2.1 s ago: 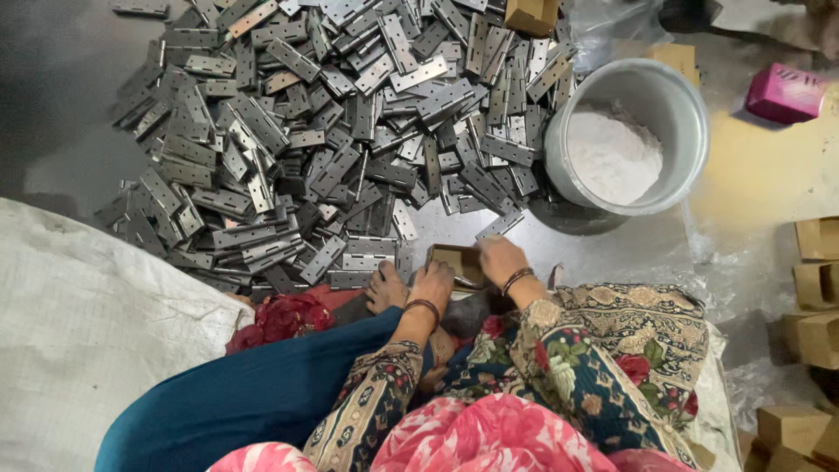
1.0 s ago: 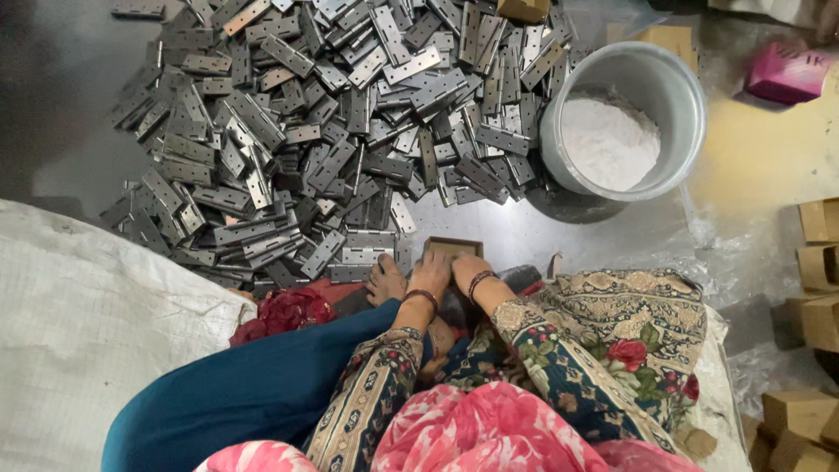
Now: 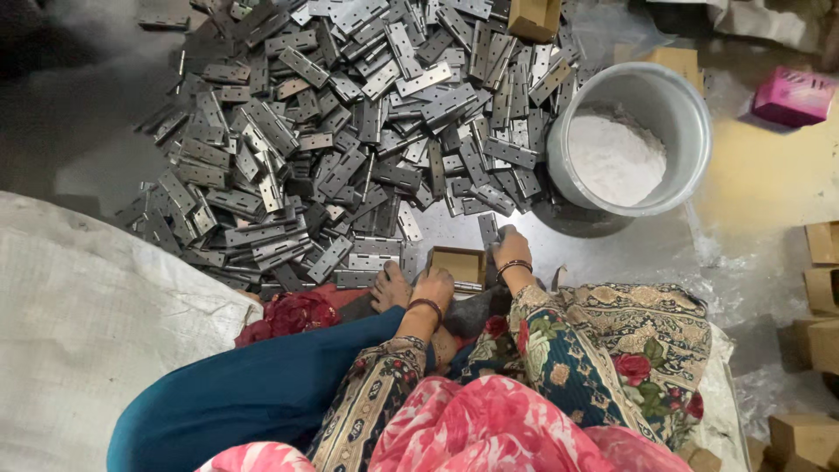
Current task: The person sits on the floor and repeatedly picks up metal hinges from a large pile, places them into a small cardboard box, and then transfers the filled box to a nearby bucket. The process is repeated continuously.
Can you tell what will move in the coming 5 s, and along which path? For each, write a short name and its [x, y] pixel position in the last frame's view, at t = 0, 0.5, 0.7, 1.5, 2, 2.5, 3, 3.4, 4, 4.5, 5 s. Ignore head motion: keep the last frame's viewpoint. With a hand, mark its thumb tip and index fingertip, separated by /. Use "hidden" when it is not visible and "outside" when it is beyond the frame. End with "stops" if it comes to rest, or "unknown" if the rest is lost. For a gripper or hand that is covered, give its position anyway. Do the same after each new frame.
steel hinge: [493, 198] [493, 198] [493, 198] [489, 202] [501, 235] hidden hidden hidden hidden hidden hidden
steel hinge: hidden hidden hidden [443, 206] [443, 206] [443, 206] [468, 235] [499, 233] hidden hidden hidden
steel hinge: hidden hidden hidden hidden [484, 207] [484, 207] [484, 207] [484, 207] [486, 214] [519, 231] hidden
left hand: [447, 293]/[445, 284] [442, 286]/[443, 282] [441, 286]/[443, 281] [448, 296]/[446, 278] [443, 285]/[446, 276] [447, 285]/[448, 274] [443, 288]/[447, 274] [441, 281]/[445, 268] [449, 294]/[454, 271] [443, 285]/[447, 260] [443, 287]/[445, 267]
right hand: [491, 244]/[501, 232] [490, 240]/[502, 239] [479, 240]/[483, 236] [499, 220]/[494, 203] [501, 241]/[507, 240] [472, 244]/[468, 239] [485, 240]/[478, 228] [500, 247]/[507, 240] [495, 227]/[491, 219] [523, 246]/[532, 238] [463, 265]/[463, 262]

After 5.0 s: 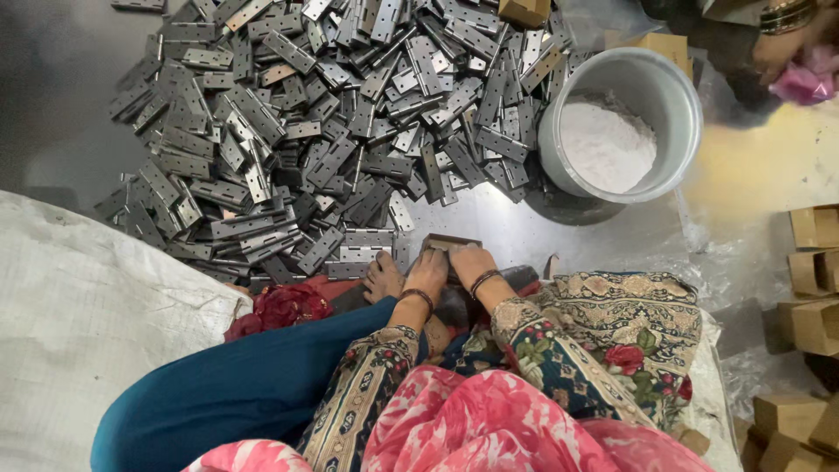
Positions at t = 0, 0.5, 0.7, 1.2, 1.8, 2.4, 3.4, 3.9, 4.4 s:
steel hinge: [464, 161] [461, 148] [452, 148] [509, 229] hidden hidden hidden hidden hidden
steel hinge: [431, 170] [431, 170] [431, 170] [431, 170] [431, 170] [431, 198] [436, 242] hidden hidden
steel hinge: hidden hidden hidden hidden hidden hidden [474, 185] [470, 182] [501, 228]
right hand: [459, 253]/[459, 250] [460, 181]/[458, 166] [458, 174]/[447, 150] [505, 248]/[523, 222] [459, 257]/[457, 252] [459, 215]/[450, 202] [461, 248]/[458, 244] [468, 206]/[474, 178] [513, 238]/[514, 230]

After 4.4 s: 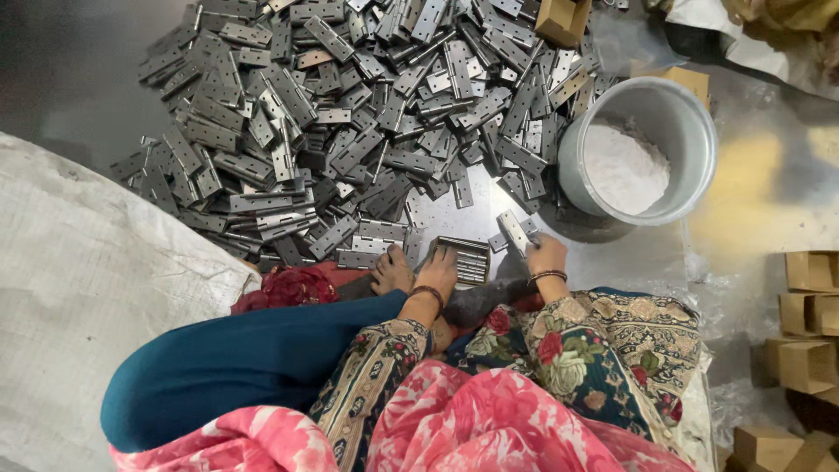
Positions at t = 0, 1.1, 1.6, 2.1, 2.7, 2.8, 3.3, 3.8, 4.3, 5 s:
steel hinge: [506, 239] [507, 236] [496, 237] [461, 240] hidden hidden hidden hidden hidden hidden
left hand: [447, 272]/[450, 256] [452, 270]/[454, 246] [447, 269]/[455, 241] [447, 268]/[448, 238] [451, 276]/[449, 250] [450, 281]/[449, 251] [452, 280]/[450, 242] [455, 282]/[452, 238] [451, 284]/[447, 244] [425, 258]/[426, 230]
right hand: [527, 244]/[528, 236] [523, 244]/[525, 227] [513, 251]/[513, 240] [486, 256]/[482, 248] [485, 247]/[495, 245] [483, 249]/[495, 246] [607, 172]/[607, 162] [601, 191]/[601, 186] [587, 188]/[585, 180] [450, 275]/[438, 247]

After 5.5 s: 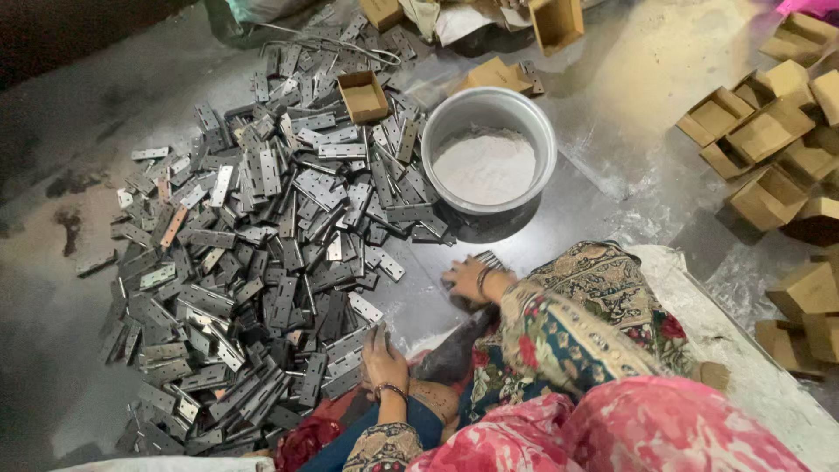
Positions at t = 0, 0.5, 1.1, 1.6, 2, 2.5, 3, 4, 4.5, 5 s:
small brown cardboard box: [480, 275] [588, 44] [588, 44] [588, 44] [588, 44] [588, 44] [588, 44] [588, 44] hidden hidden
small brown cardboard box: hidden hidden [751, 197] [701, 222] [460, 256] [385, 299] [391, 299] [389, 314] [411, 312] [429, 312]
left hand: [390, 344]/[382, 320] [392, 346]/[388, 326] [389, 349]/[381, 337] [392, 350]/[389, 330] [396, 339]/[393, 317] [410, 338]/[399, 313] [416, 338]/[410, 319] [424, 350]/[407, 340] [421, 347]/[416, 337] [433, 347]/[427, 333]
right hand: [469, 295]/[455, 295] [554, 209]/[553, 206] [715, 247]/[718, 228] [658, 216]/[657, 214] [461, 262]/[460, 254] [399, 217]/[394, 189] [375, 205]/[372, 161] [447, 293]/[432, 282] [461, 290]/[447, 277] [489, 285]/[488, 269]

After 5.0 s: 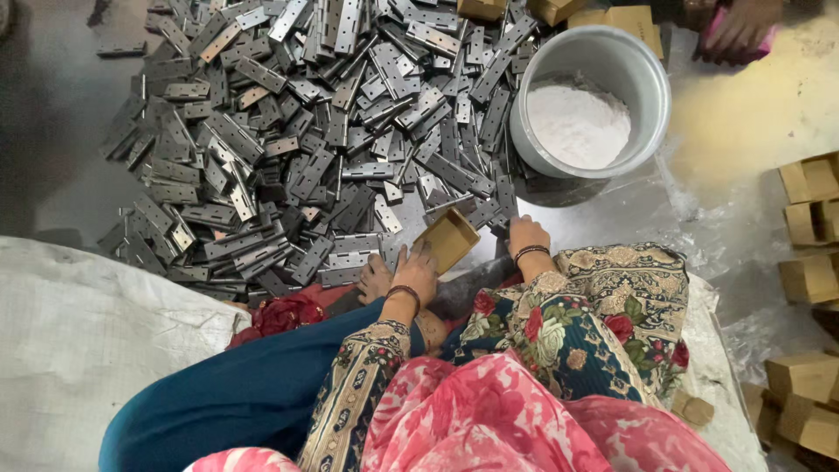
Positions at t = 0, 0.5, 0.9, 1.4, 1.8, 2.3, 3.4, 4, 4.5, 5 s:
small brown cardboard box: [446, 241] [445, 254] [445, 253] [443, 255] stops
steel hinge: [506, 198] [481, 226] hidden hidden hidden hidden hidden hidden hidden hidden
steel hinge: hidden hidden hidden hidden [509, 202] [509, 202] [509, 202] [499, 196] [488, 234] hidden
right hand: [509, 242]/[516, 227] [475, 229]/[483, 215] [450, 268]/[449, 267] [483, 223]/[478, 214] [492, 228]/[500, 219] [455, 263]/[453, 262] [451, 264]/[449, 263] [497, 203]/[503, 180] [493, 235]/[500, 226] [443, 257]/[443, 258]

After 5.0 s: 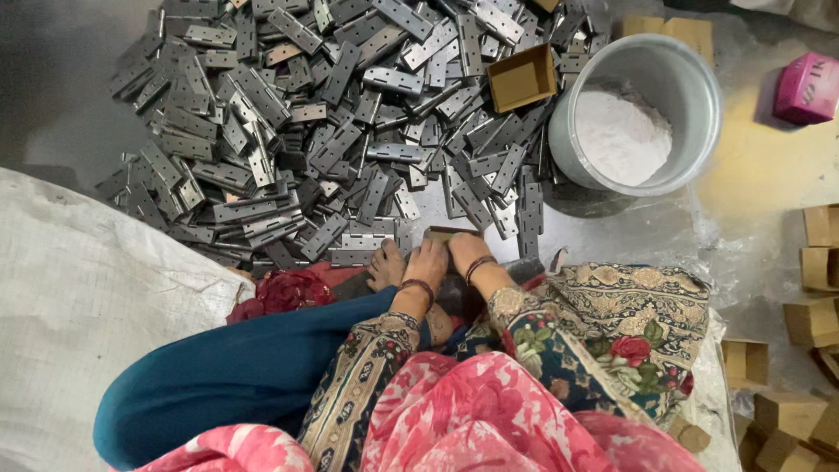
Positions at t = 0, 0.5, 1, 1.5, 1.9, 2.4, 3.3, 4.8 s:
steel hinge: [472, 206] [466, 200] [456, 225] hidden hidden hidden hidden hidden
right hand: [454, 245]/[453, 246] [467, 215]/[475, 204] [471, 240]/[473, 234] [497, 222]/[505, 215] [495, 241]/[509, 237] [458, 247]/[458, 245] [495, 225]/[503, 210] [468, 240]/[467, 237]

